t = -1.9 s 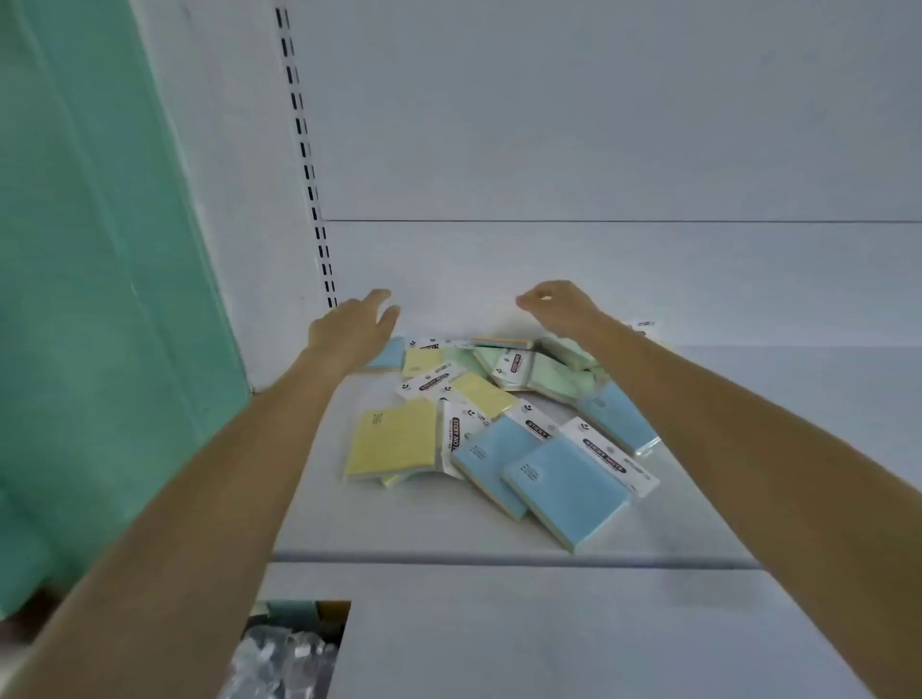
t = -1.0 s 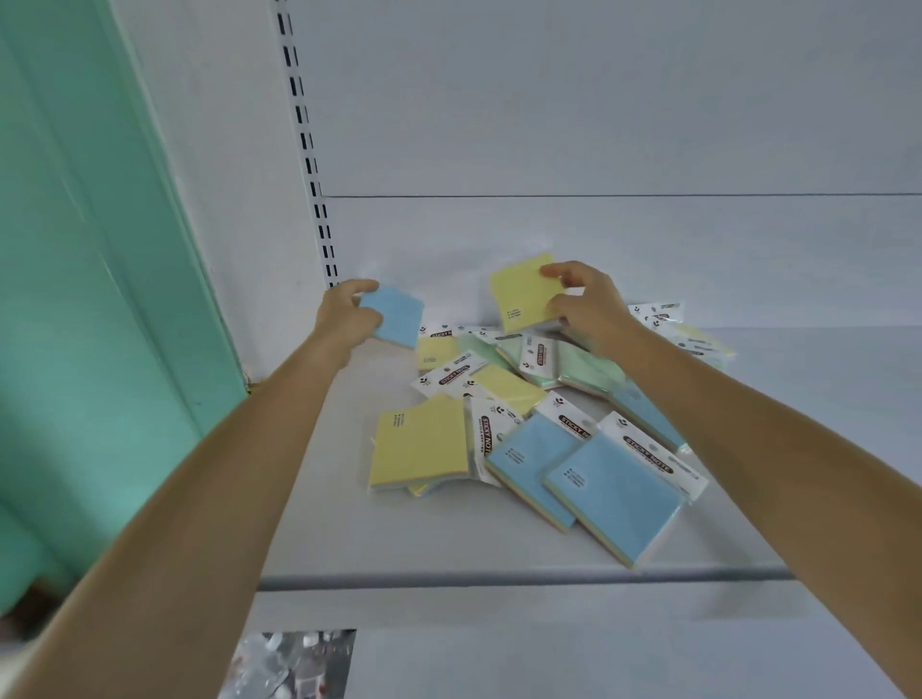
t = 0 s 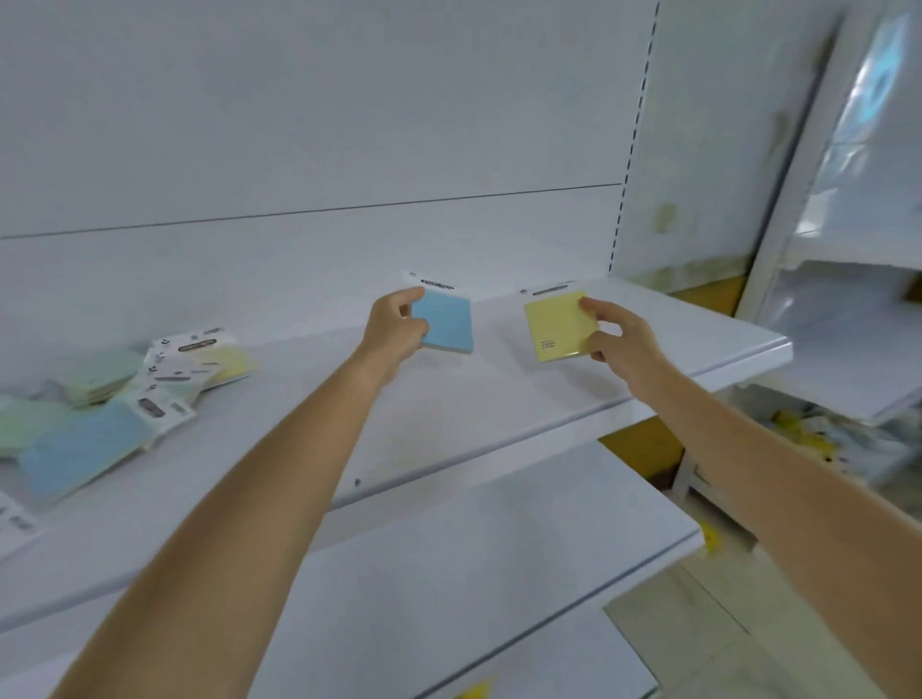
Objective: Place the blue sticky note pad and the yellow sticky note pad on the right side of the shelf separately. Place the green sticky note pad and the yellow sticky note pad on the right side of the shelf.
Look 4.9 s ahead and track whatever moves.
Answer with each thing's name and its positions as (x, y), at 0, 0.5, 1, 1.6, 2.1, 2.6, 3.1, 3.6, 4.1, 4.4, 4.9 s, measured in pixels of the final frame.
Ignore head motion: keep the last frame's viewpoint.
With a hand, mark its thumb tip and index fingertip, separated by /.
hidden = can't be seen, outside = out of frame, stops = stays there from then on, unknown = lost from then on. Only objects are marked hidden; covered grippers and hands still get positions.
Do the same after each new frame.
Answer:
blue sticky note pad: (442, 317) (538, 276) (551, 297) stops
yellow sticky note pad: (560, 324) (659, 278) (612, 282) stops
green sticky note pad: (98, 375) (98, 375) (98, 375) (98, 375) (98, 375) (98, 375) (98, 375) (85, 358) (229, 301) (392, 284) (512, 281)
yellow sticky note pad: (216, 363) (216, 363) (216, 363) (216, 363) (216, 363) (216, 363) (216, 363) (218, 351) (366, 322) (500, 304) (635, 276)
left hand: (422, 327)/(420, 290) (522, 284)/(513, 260) (534, 301)/(526, 304) (562, 305)/(537, 298) (503, 256)/(480, 248) (189, 332)/(169, 327) (26, 368)/(23, 351) (75, 362)/(46, 336) (213, 300)/(204, 275) (376, 280)/(365, 259) (499, 278)/(486, 263)
right hand: (591, 342)/(578, 303) (686, 291)/(674, 265) (634, 279)/(622, 271) (608, 295)/(616, 291) (552, 308)/(534, 295) (335, 367)/(314, 352) (220, 350)/(222, 336) (221, 346)/(211, 329) (396, 313)/(379, 298) (527, 297)/(511, 282) (660, 268)/(642, 259)

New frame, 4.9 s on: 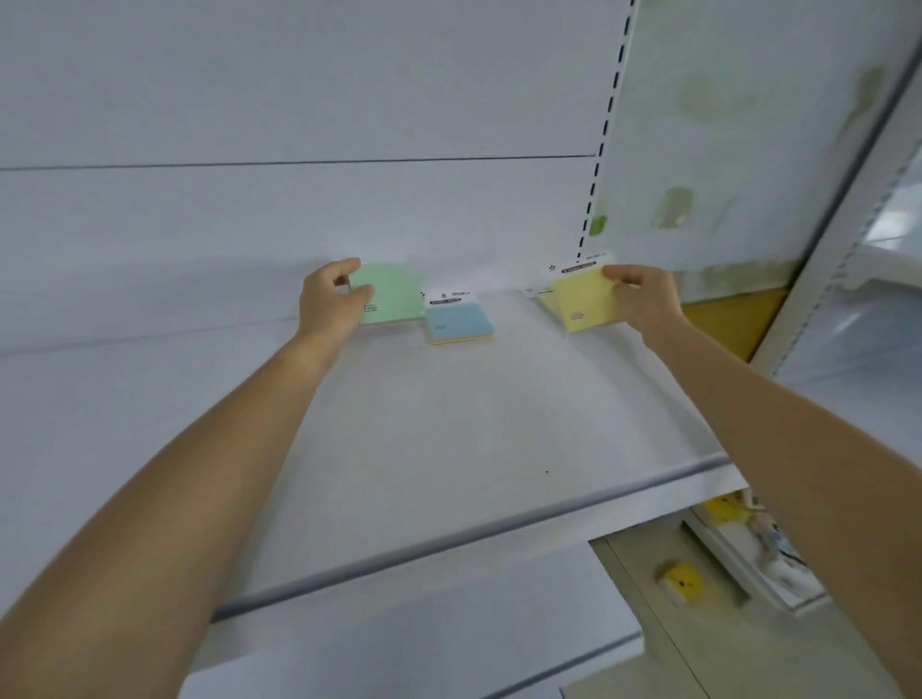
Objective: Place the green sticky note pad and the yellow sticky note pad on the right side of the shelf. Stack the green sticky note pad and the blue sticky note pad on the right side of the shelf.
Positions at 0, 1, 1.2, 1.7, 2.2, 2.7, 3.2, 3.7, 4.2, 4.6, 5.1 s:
green sticky note pad: (388, 293) (339, 299) (293, 328) (290, 345) (294, 343) (283, 342) stops
left hand: (368, 287)/(358, 262) (319, 291)/(305, 271) (269, 323)/(262, 300) (285, 351)/(275, 329) (283, 337)/(271, 317) outside outside outside outside outside outside
right hand: (624, 289)/(603, 272) (450, 294)/(446, 268) (338, 369)/(350, 331) (328, 379)/(345, 346) (325, 378)/(344, 335) (73, 379)/(84, 337) outside outside outside outside outside

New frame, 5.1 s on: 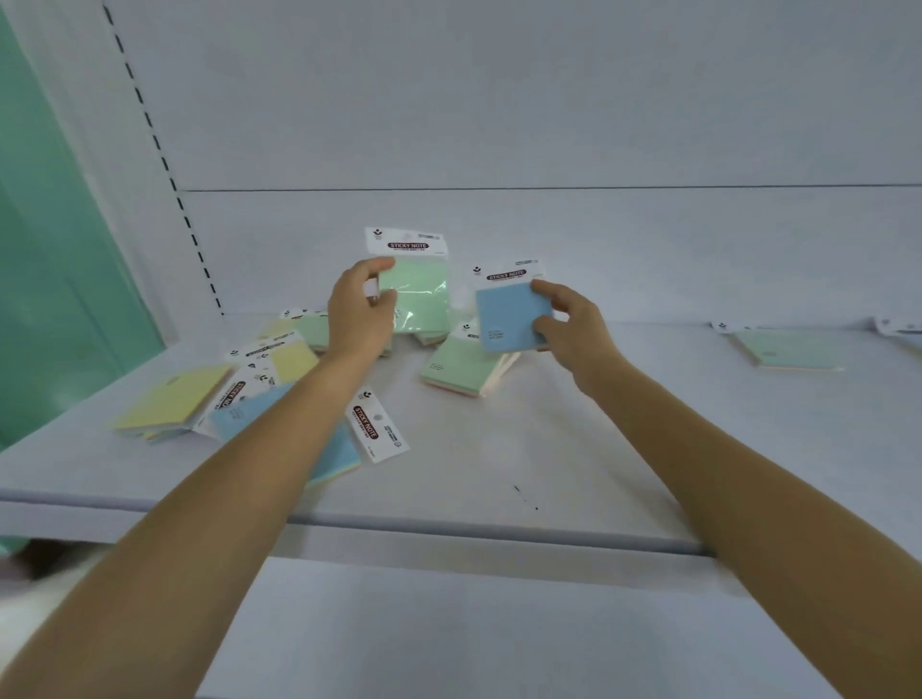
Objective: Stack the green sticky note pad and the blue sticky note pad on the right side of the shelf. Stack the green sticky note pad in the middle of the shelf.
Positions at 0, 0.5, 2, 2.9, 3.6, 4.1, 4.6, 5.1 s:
green sticky note pad: (413, 291) (686, 306) (776, 340) stops
blue sticky note pad: (513, 313) (847, 339) outside outside outside stops
green sticky note pad: hidden (384, 334) (384, 334) (384, 334) (384, 334) (384, 334) (358, 332) (357, 319)
green sticky note pad: (465, 363) (465, 363) (465, 363) (465, 363) (465, 363) (455, 365) (433, 340) (450, 335)
left hand: (383, 291)/(391, 259) (638, 305)/(638, 270) outside/(916, 299) outside/(895, 364) (687, 389)/(657, 367) (362, 332)/(351, 318) (346, 316)/(316, 304) (350, 313)/(344, 275)
right hand: (543, 322)/(531, 282) (881, 346)/(857, 296) outside outside (701, 360)/(668, 332) (458, 353)/(470, 326) (424, 345)/(447, 308) (450, 339)/(467, 309)

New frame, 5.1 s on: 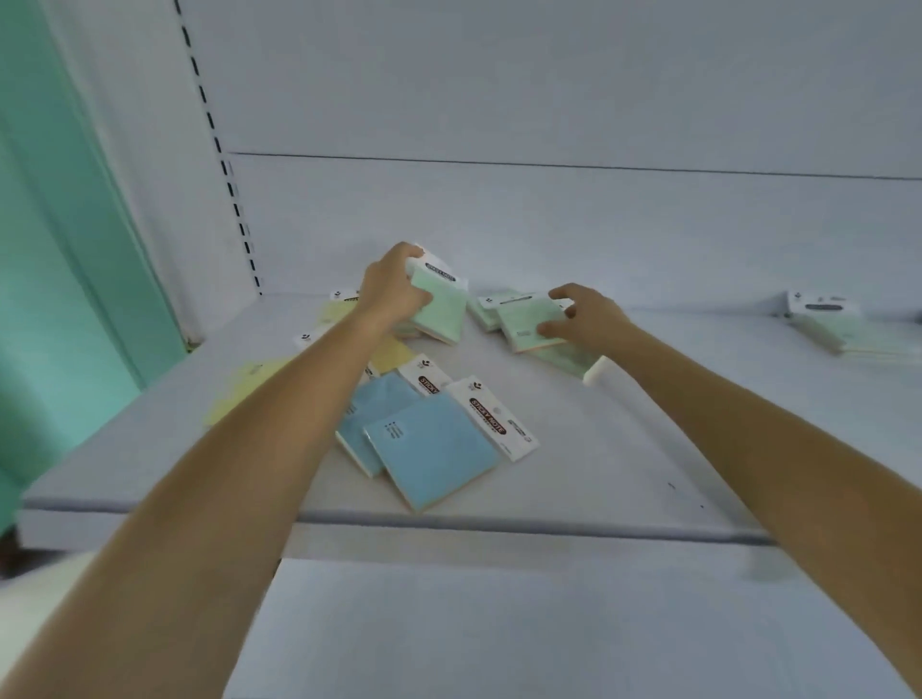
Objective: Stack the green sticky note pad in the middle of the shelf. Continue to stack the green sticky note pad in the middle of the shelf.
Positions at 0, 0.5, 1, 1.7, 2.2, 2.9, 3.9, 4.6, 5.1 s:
green sticky note pad: (438, 303) (503, 294) (749, 327) (799, 316) (807, 313) (851, 314) (838, 312) stops
green sticky note pad: (530, 321) (596, 315) outside outside outside hidden hidden hidden hidden
green sticky note pad: (572, 359) (572, 359) (572, 359) (572, 359) (572, 359) (572, 359) (572, 359) (572, 359) (553, 336)
left hand: (429, 296)/(418, 255) (482, 279)/(477, 253) (725, 309)/(719, 274) (782, 317)/(756, 287) (787, 315)/(802, 296) (848, 313)/(836, 296) (828, 311)/(790, 285) (481, 310)/(474, 297) (377, 317)/(368, 299)
right hand: (537, 326)/(548, 294) (628, 318)/(618, 290) outside outside (898, 340)/(885, 345) (921, 357)/(889, 339) outside (567, 338)/(593, 326) (552, 349)/(568, 304)

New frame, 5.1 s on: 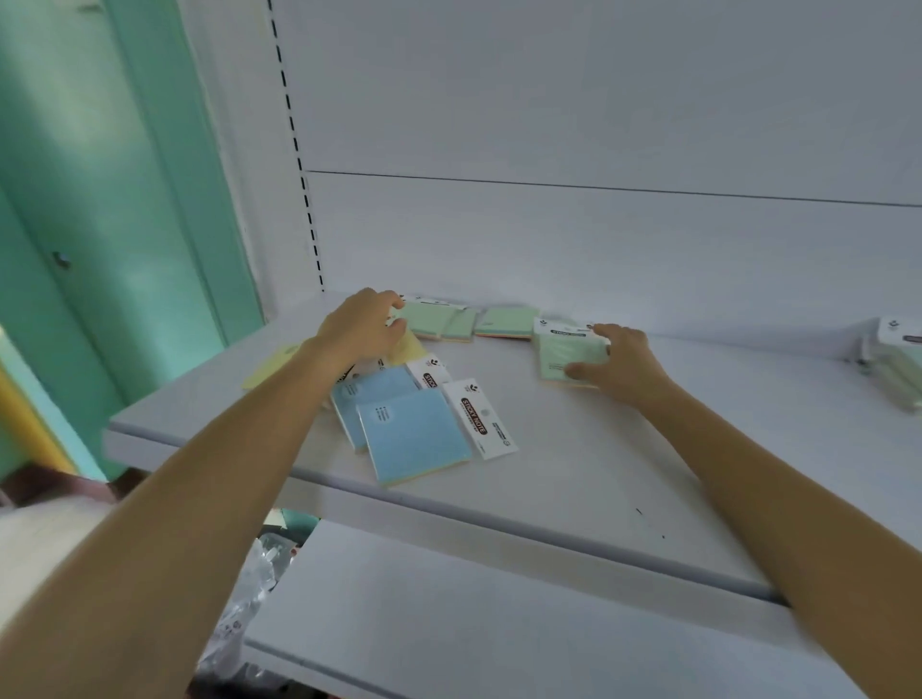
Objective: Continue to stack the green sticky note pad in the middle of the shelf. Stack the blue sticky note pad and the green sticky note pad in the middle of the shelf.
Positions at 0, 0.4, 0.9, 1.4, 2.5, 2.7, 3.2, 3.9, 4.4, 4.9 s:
green sticky note pad: (425, 317) (433, 318) (457, 283) (650, 289) outside outside hidden hidden hidden hidden
green sticky note pad: (571, 355) (575, 351) (570, 348) (785, 364) outside outside outside outside stops
left hand: (400, 317)/(398, 301) (433, 323)/(404, 304) (421, 281)/(447, 243) (625, 299)/(631, 254) outside outside (847, 367)/(806, 358) (869, 377)/(822, 364) (784, 356)/(747, 337) (466, 336)/(454, 323)
right hand: (564, 366)/(592, 324) (575, 363)/(590, 322) (605, 353)/(585, 327) (834, 385)/(813, 335) outside outside outside outside outside (570, 343)/(565, 330)

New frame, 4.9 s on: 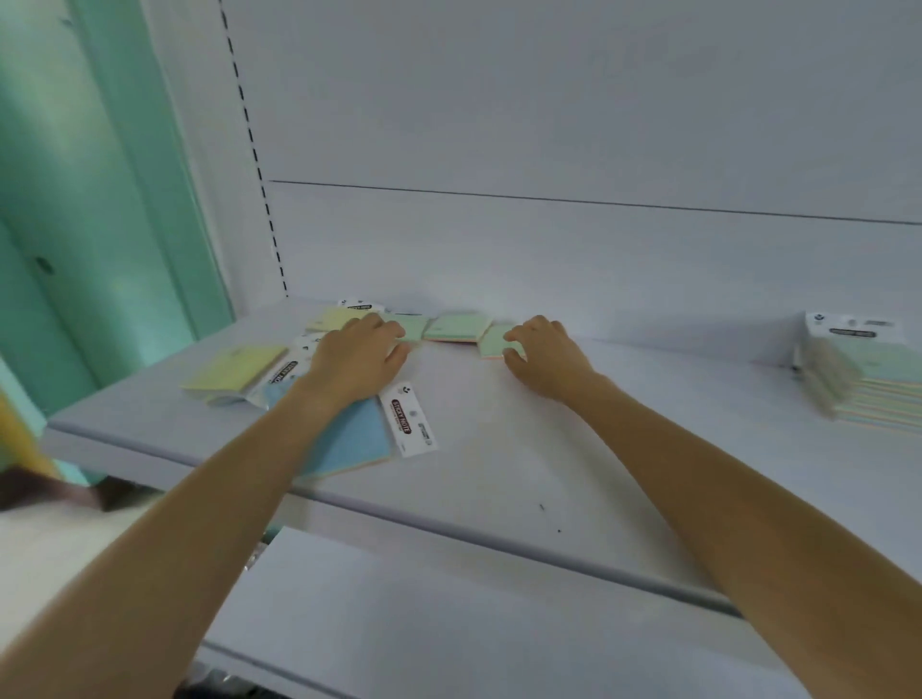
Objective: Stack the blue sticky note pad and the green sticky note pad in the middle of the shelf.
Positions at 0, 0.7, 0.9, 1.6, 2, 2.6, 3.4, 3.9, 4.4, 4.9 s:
large blue sticky note pad: (350, 435) (346, 436) (363, 421) (419, 371) (629, 427) outside outside outside outside outside
green sticky note pad: (498, 342) (495, 353) (509, 351) (522, 362) (718, 406) outside (890, 355) stops
left hand: (405, 341)/(398, 328) (371, 422)/(366, 386) (390, 406)/(374, 375) (406, 371)/(407, 314) (575, 423)/(564, 360) (869, 472)/(838, 398) (859, 481)/(827, 410) outside outside outside
right hand: (509, 348)/(509, 335) (492, 351)/(514, 366) (502, 359)/(548, 355) (547, 359)/(534, 332) (763, 426)/(735, 380) outside outside outside outside outside

